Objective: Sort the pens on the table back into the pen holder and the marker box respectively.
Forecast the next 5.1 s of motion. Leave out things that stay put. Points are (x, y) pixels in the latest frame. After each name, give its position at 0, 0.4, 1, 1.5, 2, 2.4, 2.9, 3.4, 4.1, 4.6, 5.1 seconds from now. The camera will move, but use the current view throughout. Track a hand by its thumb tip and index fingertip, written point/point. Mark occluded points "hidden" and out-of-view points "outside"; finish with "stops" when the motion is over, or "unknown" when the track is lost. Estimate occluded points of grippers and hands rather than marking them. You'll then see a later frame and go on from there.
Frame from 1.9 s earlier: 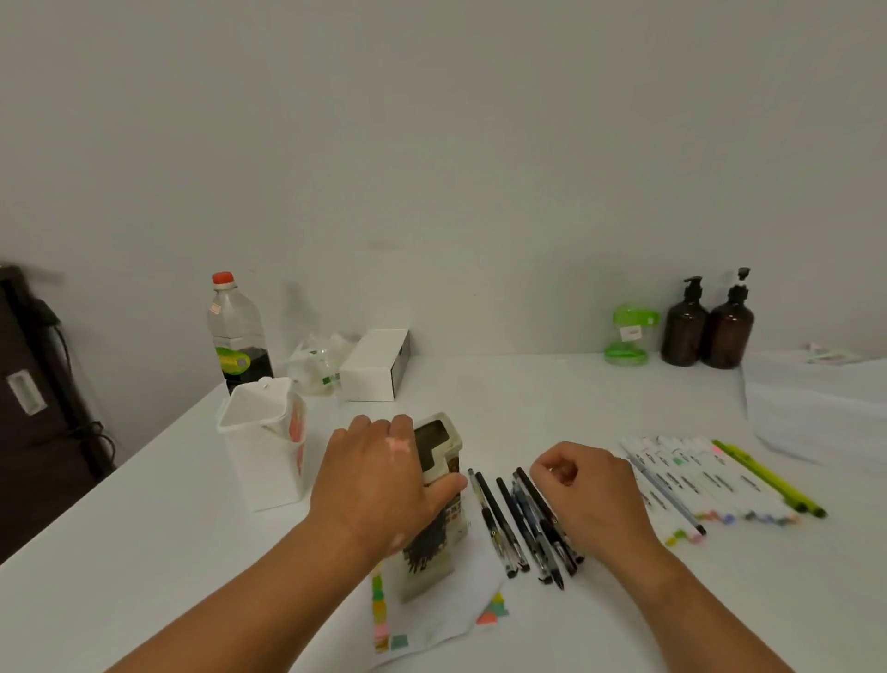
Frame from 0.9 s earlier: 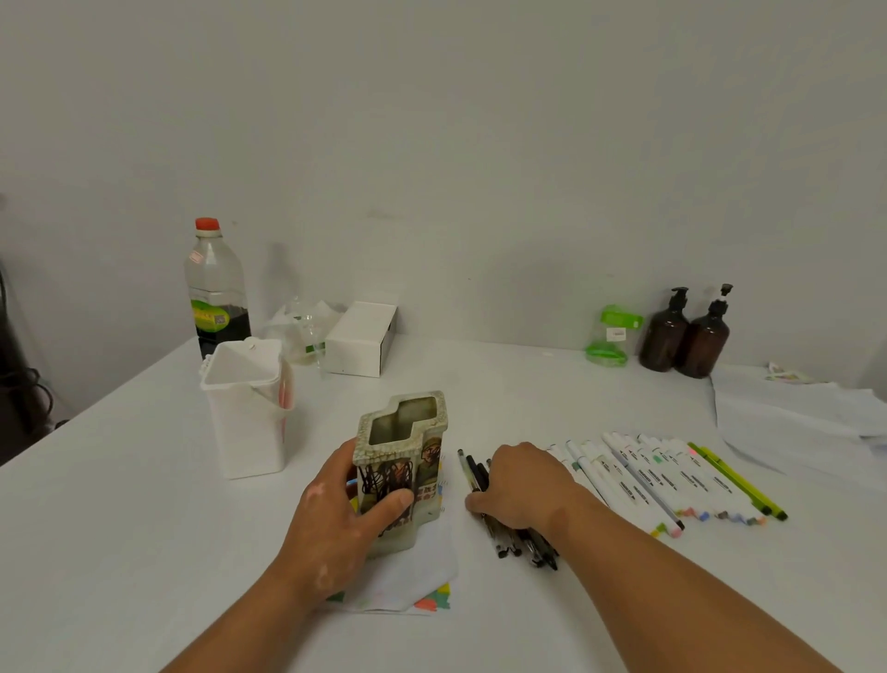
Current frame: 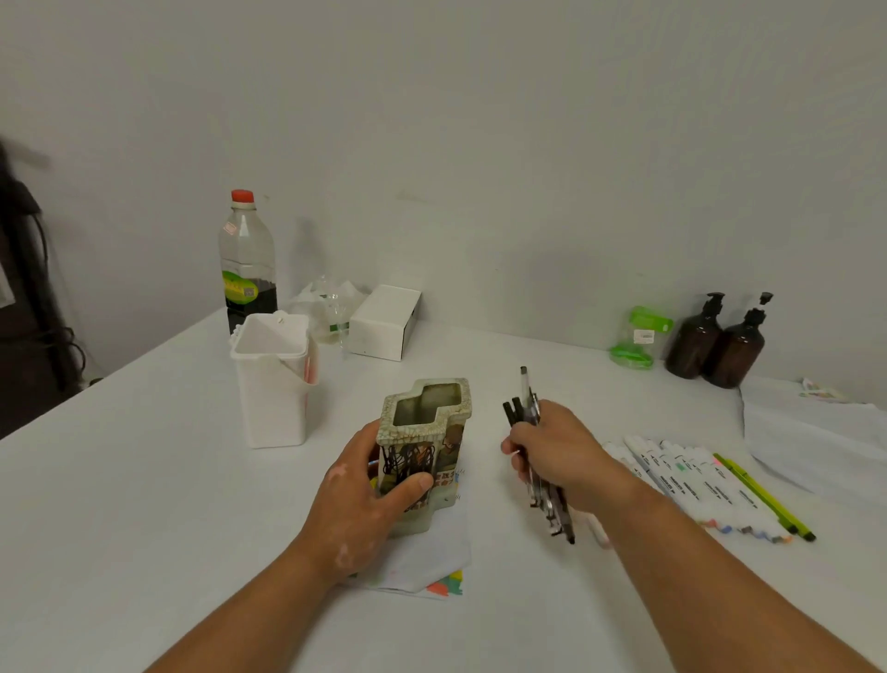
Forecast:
gray-green patterned pen holder: (424, 451) (423, 451) (413, 459) (415, 461) (424, 456) (515, 402) (525, 367) (524, 356) stops
bunch of black pens: (541, 465) (475, 320) (466, 344) (433, 372) (443, 389) (514, 342) (526, 324) stops
white plastic marker box: (274, 380) (274, 380) (274, 380) (274, 380) (274, 380) (274, 380) (274, 380) (274, 380) (274, 380) (348, 366) (512, 448)
left hand: (425, 476)/(407, 425) (426, 476)/(410, 421) (429, 475)/(407, 422) (428, 475)/(408, 422) (430, 487)/(416, 426) (527, 414)/(497, 380) (537, 371)/(506, 353) (511, 393)/(488, 375) (288, 403)/(245, 347) (371, 384)/(354, 341) (542, 492)/(497, 407)
right hand: (516, 431)/(513, 431) (466, 283)/(470, 278) (455, 310)/(462, 308) (410, 383)/(423, 390) (519, 437)/(528, 423) (618, 449)/(621, 458) (614, 452)/(620, 464) (595, 480)/(603, 490) (469, 501)/(477, 508) (475, 494)/(483, 500) (598, 476)/(616, 464)

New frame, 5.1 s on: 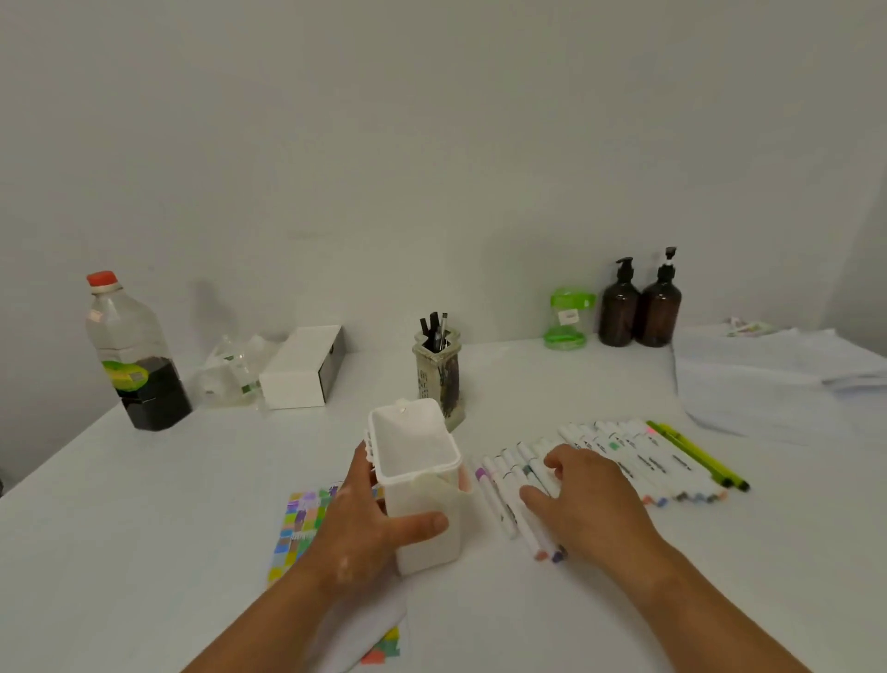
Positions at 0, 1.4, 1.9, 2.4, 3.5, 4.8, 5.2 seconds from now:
white plastic marker box: (417, 483) (401, 474) (410, 479) (398, 448) (464, 465) stops
bunch of white markers with purple, blue and peach ends: (516, 502) (521, 471) (422, 392) (410, 483) (478, 502) stops
bunch of white markers with yellow, pink and green ends: (557, 451) (557, 451) (557, 451) (557, 451) (570, 484) (477, 391) (448, 483)
left hand: (448, 527)/(402, 440) (428, 518)/(381, 424) (455, 538)/(390, 426) (433, 524)/(386, 423) (481, 559)/(471, 484) (473, 535)/(429, 417) (481, 538)/(435, 424)
right hand: (522, 484)/(542, 463) (500, 462)/(511, 458) (385, 409)/(394, 379) (374, 500)/(375, 472) (539, 492)/(569, 480) (431, 411)/(431, 398) (440, 427)/(433, 413)

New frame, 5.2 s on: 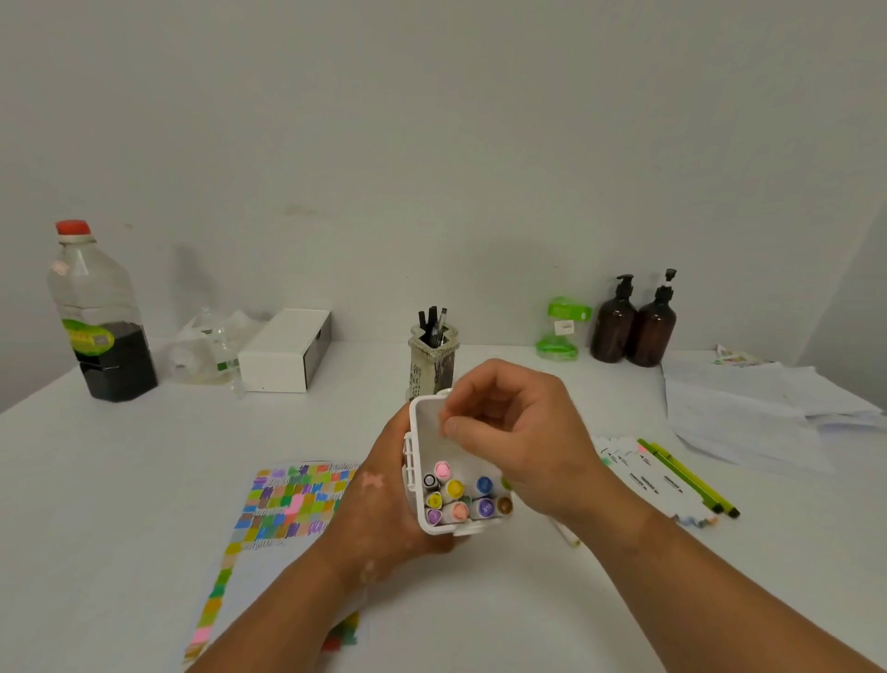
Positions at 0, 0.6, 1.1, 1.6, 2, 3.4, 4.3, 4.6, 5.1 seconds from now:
white plastic marker box: (455, 468) (452, 461) (454, 456) (529, 452) (537, 441) (548, 452) (542, 461) (547, 459) (539, 453)
bunch of white markers with purple, blue and peach ends: (468, 506) (465, 501) (465, 497) (544, 489) (547, 473) (559, 491) (558, 484) (566, 486) (549, 483)
bunch of white markers with yellow, pink and green ends: (445, 486) (444, 482) (453, 473) (543, 464) (552, 452) (554, 463) (542, 457) (550, 459) (541, 455)
white marker with yellow-green end: (563, 529) (563, 529) (571, 448) (815, 356) (677, 431) (682, 421) (615, 414) (632, 417) (663, 422)
bunch of white markers and lime-green pens: (663, 480) (663, 480) (663, 480) (663, 480) (663, 480) (621, 492) (573, 351) (576, 374) (547, 427)
left hand: (477, 548)/(431, 421) (469, 548)/(453, 434) (471, 535)/(432, 404) (554, 519)/(519, 419) (555, 515)/(515, 408) (570, 537)/(516, 394) (562, 506)/(512, 400) (572, 519)/(534, 409) (563, 523)/(526, 430)
right hand: (445, 423)/(443, 407) (521, 487)/(579, 446) (540, 450)/(553, 463) (549, 413)/(558, 386) (649, 387)/(657, 368) (592, 509)/(605, 477) (513, 374)/(535, 321) (519, 387)/(540, 321) (539, 392)/(544, 384)

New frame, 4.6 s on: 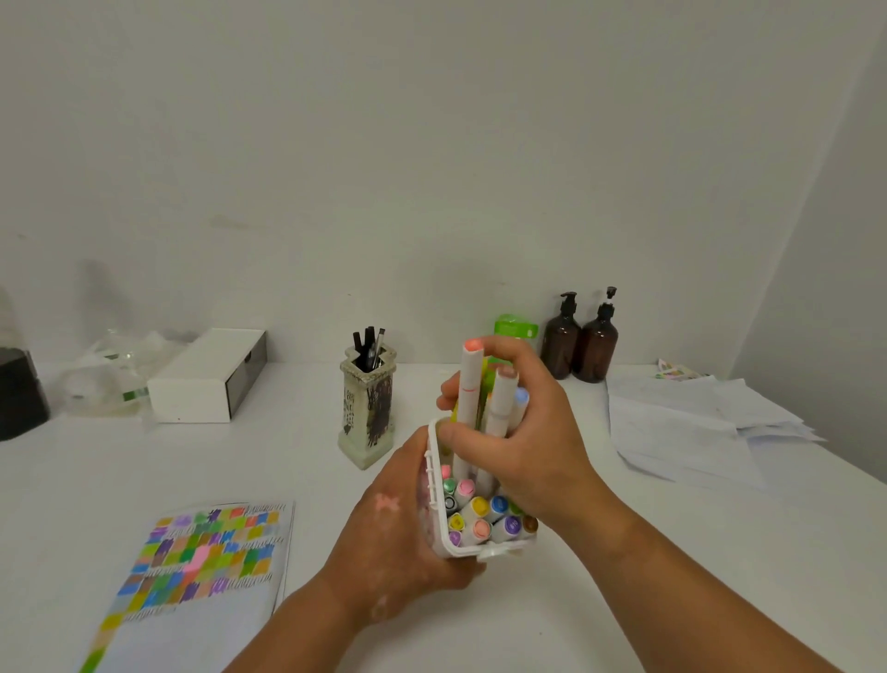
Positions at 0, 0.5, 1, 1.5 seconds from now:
white plastic marker box: (475, 497) (466, 489) (389, 475) (298, 414)
bunch of white markers with purple, blue and peach ends: (495, 526) (477, 523) (390, 432) (295, 375)
bunch of white markers with yellow, pink and green ends: (466, 505) (448, 500) (367, 428) (280, 367)
bunch of white markers and lime-green pens: (485, 413) (467, 466) (392, 404) (299, 354)
left hand: (499, 564)/(463, 440) (488, 570)/(456, 463) (409, 520)/(391, 435) (318, 433)/(301, 383)
right hand: (439, 422)/(460, 349) (461, 426)/(467, 417) (475, 494)/(479, 504) (446, 518)/(450, 532)

